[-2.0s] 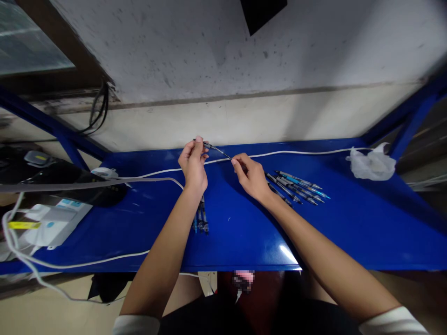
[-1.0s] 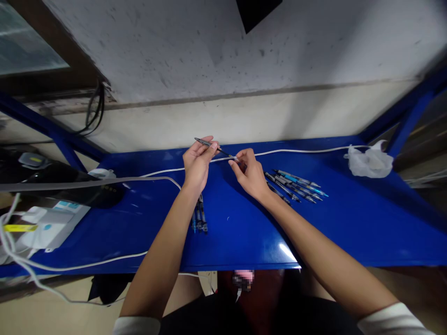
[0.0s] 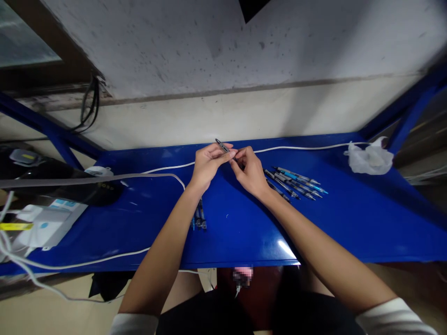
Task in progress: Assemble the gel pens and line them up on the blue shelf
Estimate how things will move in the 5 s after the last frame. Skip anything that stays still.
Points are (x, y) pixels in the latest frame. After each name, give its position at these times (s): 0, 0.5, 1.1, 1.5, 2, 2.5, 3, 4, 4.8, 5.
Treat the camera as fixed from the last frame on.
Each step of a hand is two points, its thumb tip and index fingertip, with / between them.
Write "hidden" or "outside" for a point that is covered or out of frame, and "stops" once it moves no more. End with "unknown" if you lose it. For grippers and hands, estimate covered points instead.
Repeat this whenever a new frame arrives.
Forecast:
black gel pen: (228, 152) (227, 150) (224, 149) (224, 148) (223, 148) (223, 148) (223, 148) (242, 162) (254, 168) (253, 168)
left hand: (237, 153)/(234, 147) (235, 151)/(232, 145) (232, 150)/(229, 143) (231, 150)/(229, 143) (231, 150)/(229, 143) (230, 149)/(228, 142) (228, 148)/(228, 140) (193, 129)/(209, 132) stops
right hand: (231, 159)/(239, 160) (230, 158)/(236, 157) (230, 156)/(233, 158) (230, 156)/(233, 158) (231, 155)/(232, 159) (230, 156)/(231, 161) (231, 153)/(232, 162) (251, 133)/(249, 149) (264, 138)/(266, 158) (265, 136)/(265, 158)

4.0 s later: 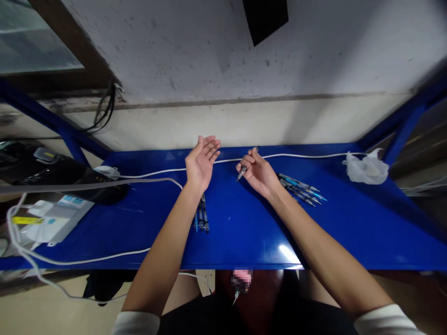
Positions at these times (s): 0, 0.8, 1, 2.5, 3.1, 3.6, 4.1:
black gel pen: (245, 167) (253, 173) (253, 174) (185, 294) stops
black gel pen: hidden hidden hidden hidden (271, 182) (256, 182) (239, 175)
left hand: (201, 135)/(215, 138) (199, 135)/(213, 141) (199, 135)/(213, 141) (215, 222)/(222, 216) (214, 224)/(221, 218) (212, 225)/(216, 219) (208, 228)/(215, 215)
right hand: (255, 140)/(252, 156) (267, 146)/(268, 164) (268, 144)/(267, 164) (278, 196)/(277, 191) (281, 197)/(277, 196) (262, 195)/(261, 189) (242, 187)/(242, 189)

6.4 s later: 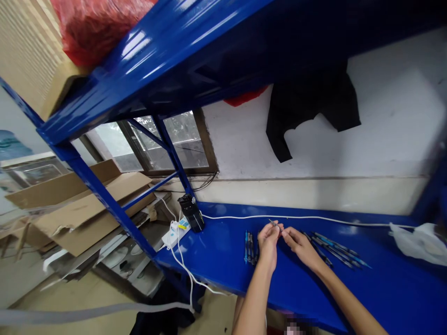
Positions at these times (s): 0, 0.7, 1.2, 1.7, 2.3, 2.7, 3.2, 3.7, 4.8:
black gel pen: (279, 228) (276, 229) (271, 226) (272, 226) (272, 227) (273, 226) (268, 224) (278, 228) (279, 230)
left hand: (279, 227)/(277, 223) (276, 226)/(274, 225) (266, 222)/(265, 219) (261, 221)/(261, 217) (262, 221)/(261, 218) (270, 224)/(266, 219) (266, 224)/(260, 220) (280, 228)/(275, 224) (280, 228)/(281, 228)
right hand: (282, 233)/(284, 240) (283, 234)/(283, 239) (282, 233)/(276, 232) (283, 233)/(278, 233) (283, 233)/(278, 233) (283, 233)/(278, 233) (282, 234)/(283, 234) stops

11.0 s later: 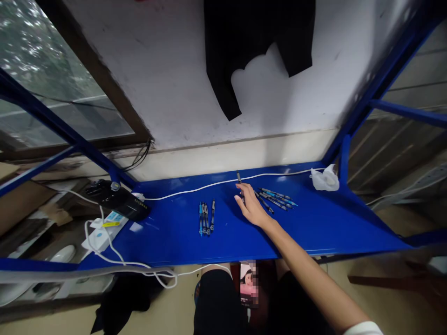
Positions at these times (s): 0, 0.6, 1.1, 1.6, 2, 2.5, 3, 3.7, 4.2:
black gel pen: (240, 184) (220, 208) stops
black gel pen: (265, 204) (265, 204) (265, 204) (265, 204) (261, 196) (250, 190) (243, 182) (241, 181) (238, 183)
right hand: (237, 198)/(235, 185) (213, 227)/(214, 209) (229, 221)/(226, 211) (262, 204)/(264, 204) (269, 202)/(266, 200) (249, 192)/(248, 198) (243, 183)/(247, 192) (242, 182)/(244, 191) (239, 188)/(243, 190)

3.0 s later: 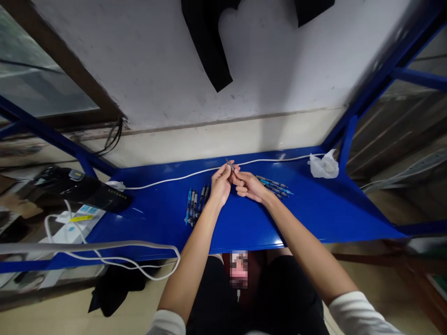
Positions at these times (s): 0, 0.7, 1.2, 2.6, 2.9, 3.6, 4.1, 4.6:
black gel pen: (233, 170) (230, 169) (227, 171) (224, 170) (224, 169) (225, 169) (220, 170) (215, 170)
left hand: (231, 165)/(232, 162) (231, 168)/(229, 163) (229, 169)/(226, 165) (211, 165)/(211, 161) (211, 164)/(211, 161) (224, 167)/(222, 162) (223, 168)/(217, 163) (217, 167)/(211, 162)

